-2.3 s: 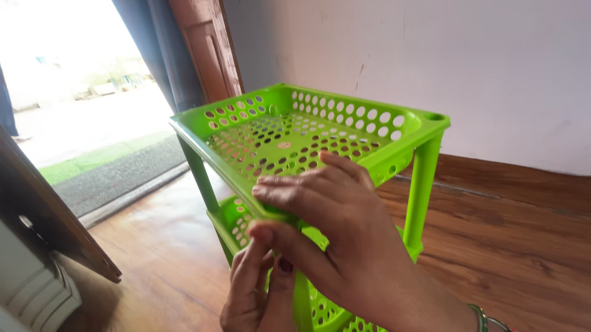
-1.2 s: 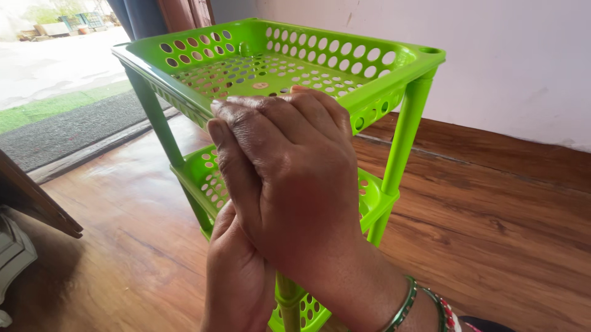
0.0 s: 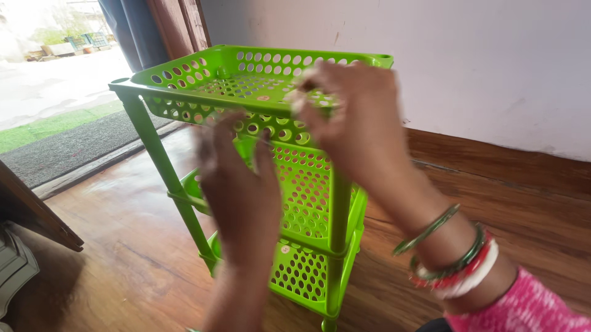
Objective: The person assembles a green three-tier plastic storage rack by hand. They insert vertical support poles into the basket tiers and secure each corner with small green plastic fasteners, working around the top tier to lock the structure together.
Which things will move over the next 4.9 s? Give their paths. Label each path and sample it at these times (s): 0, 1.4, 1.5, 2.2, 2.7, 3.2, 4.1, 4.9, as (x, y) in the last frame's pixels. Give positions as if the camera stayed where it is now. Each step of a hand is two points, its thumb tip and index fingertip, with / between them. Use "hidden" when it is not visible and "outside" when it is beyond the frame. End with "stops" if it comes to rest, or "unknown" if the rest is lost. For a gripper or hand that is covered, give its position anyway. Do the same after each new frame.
green three-tier plastic rack: (272, 184) (263, 207) (262, 204) (256, 203) (257, 179) (263, 156) (252, 192) (261, 213)
left hand: (266, 135)/(247, 113) (136, 151)/(88, 146) (127, 172)/(84, 169) (143, 193)/(144, 176) (90, 185)/(133, 164) (60, 116)/(141, 119) (143, 154)/(165, 133) (143, 170)/(141, 131)
right hand: (301, 100)/(310, 97) (229, 98)/(259, 116) (242, 87)/(274, 112) (66, 175)/(82, 151) (110, 168)/(135, 141) (150, 147)/(146, 124) (161, 193)/(166, 144) (161, 248)/(218, 182)

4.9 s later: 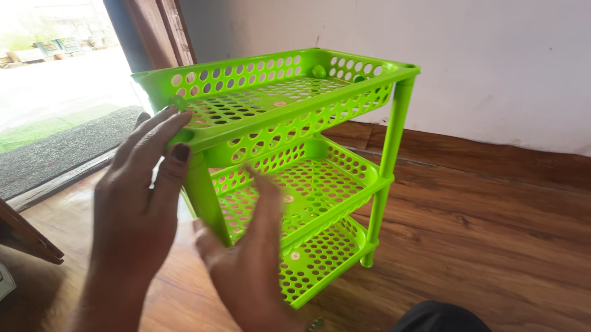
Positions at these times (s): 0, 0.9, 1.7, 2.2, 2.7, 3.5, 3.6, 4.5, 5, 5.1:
green three-tier plastic rack: (286, 184) (263, 179) (273, 185) (281, 179) (271, 182) stops
left hand: (183, 143)/(178, 109) (255, 149)/(274, 112) (264, 126)/(267, 94) (201, 141)/(191, 99) (214, 146)/(187, 109) (236, 136)/(218, 131) (236, 135)/(220, 128) (231, 142)/(221, 133) (221, 158)/(218, 137) (228, 163)/(220, 137)
right hand: (188, 223)/(241, 160) (248, 179)/(257, 182) (345, 127)/(346, 128) (329, 109)/(367, 74) (259, 179)/(284, 155) (216, 199)/(236, 181) (217, 200)/(238, 184) (219, 199)/(242, 179) (217, 173)/(215, 94) (229, 175)/(214, 93)

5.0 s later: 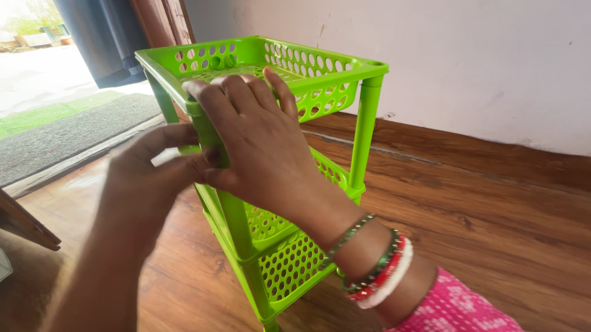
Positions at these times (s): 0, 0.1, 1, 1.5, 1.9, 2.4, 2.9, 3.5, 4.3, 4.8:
green three-tier plastic rack: (266, 180) (265, 179) (266, 172) (268, 168) (275, 173) (267, 156) (270, 159) (266, 180) (263, 187) (250, 172)
left hand: (206, 152)/(205, 129) (213, 158)/(206, 128) (226, 150)/(207, 124) (221, 151)/(207, 126) (156, 118)/(166, 89) (227, 154)/(195, 111) (225, 140)/(198, 111) (172, 118)/(193, 103) (177, 132)/(188, 113) (279, 151)/(271, 103)
right hand: (201, 168)/(195, 80) (214, 171)/(193, 80) (217, 125)/(214, 92) (218, 133)/(211, 102) (198, 202)/(220, 95) (211, 149)/(209, 106) (213, 155)/(211, 109) (214, 130)/(200, 171) (204, 114)/(192, 145) (331, 86)/(293, 132)

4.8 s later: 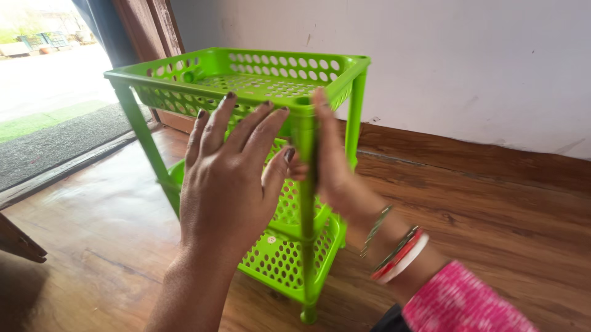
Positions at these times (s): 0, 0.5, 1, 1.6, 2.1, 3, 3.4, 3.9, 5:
green three-tier plastic rack: (254, 175) (292, 169) (293, 169) (296, 180) (302, 180) (309, 181) (306, 179) (308, 179) (291, 183)
left hand: (282, 155)/(276, 112) (261, 129)/(236, 75) (266, 135)/(248, 91) (187, 135)/(174, 126) (196, 143)/(184, 124) (199, 155)/(164, 118) (196, 145)/(174, 90) (207, 161)/(167, 103) (184, 163)/(140, 103)
right hand: (328, 97)/(293, 139) (427, 55)/(410, 76) (253, 78)/(278, 54) (247, 81)/(262, 79) (178, 121)/(172, 99) (180, 132)/(180, 106) (215, 174)/(202, 77) (204, 203)/(193, 90) (299, 108)/(318, 87)

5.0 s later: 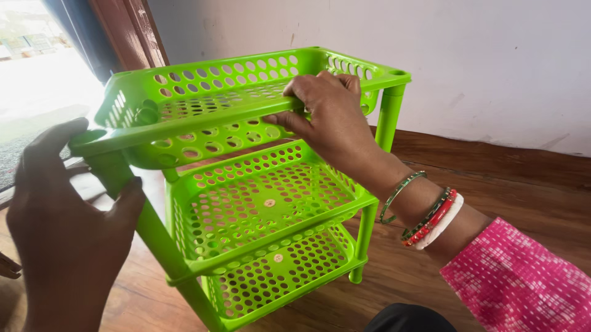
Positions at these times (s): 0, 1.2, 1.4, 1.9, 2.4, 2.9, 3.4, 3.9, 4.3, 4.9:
green three-tier plastic rack: (268, 194) (264, 192) (266, 188) (266, 188) (266, 188) (266, 188) (269, 185) (238, 183) (225, 190) (224, 189)
small green plastic cap: hidden hidden hidden hidden hidden (362, 68) (377, 66) (355, 67) (348, 69) (329, 77)
left hand: (142, 184)/(84, 124) (237, 134)/(187, 140) (225, 108)/(191, 127) (214, 125)/(211, 129) (231, 139)/(242, 122) (323, 82)/(302, 79) (371, 103)/(360, 92) (315, 104)/(300, 99) (288, 112)/(290, 92) (303, 107)/(288, 91)
right hand: (268, 119)/(288, 96) (268, 139)/(311, 105) (274, 98)/(302, 93) (301, 114)/(287, 98) (357, 105)/(341, 104) (352, 71)/(356, 57) (374, 80)/(361, 74) (353, 86)/(339, 71) (349, 86)/(331, 71) (334, 92)/(317, 74)

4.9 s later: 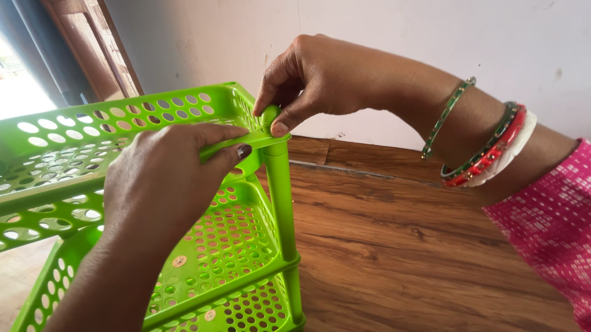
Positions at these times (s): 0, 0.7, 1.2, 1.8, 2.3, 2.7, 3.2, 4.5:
left hand: (246, 151)/(232, 133) (242, 148)/(246, 131) (242, 152)/(241, 125) (242, 156)/(242, 125) (244, 154)/(242, 127) (245, 155)/(244, 128) stops
right hand: (277, 134)/(259, 115) (271, 131)/(255, 117) (254, 129)/(281, 109) (265, 131)/(269, 116) (283, 129)/(260, 116) (272, 132)/(273, 120) (275, 127)/(268, 118) (270, 124)/(264, 110)

